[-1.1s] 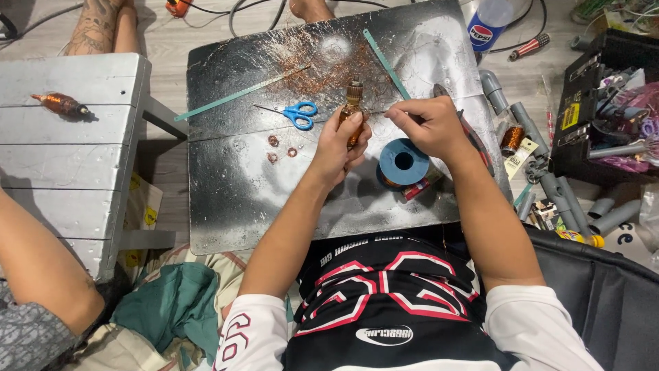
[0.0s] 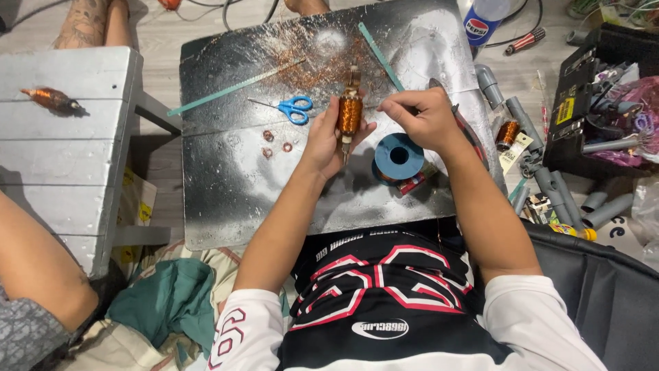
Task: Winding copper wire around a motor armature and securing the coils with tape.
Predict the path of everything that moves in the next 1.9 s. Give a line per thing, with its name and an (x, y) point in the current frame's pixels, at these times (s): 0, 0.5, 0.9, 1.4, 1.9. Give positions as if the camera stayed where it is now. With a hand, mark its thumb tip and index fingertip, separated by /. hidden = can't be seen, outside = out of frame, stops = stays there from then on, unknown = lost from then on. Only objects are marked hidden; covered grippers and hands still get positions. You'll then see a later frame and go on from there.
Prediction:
left hand: (332, 95)/(359, 105) (327, 97)/(345, 99) (322, 94)/(344, 101) (326, 96)/(339, 102) (326, 101)/(331, 101)

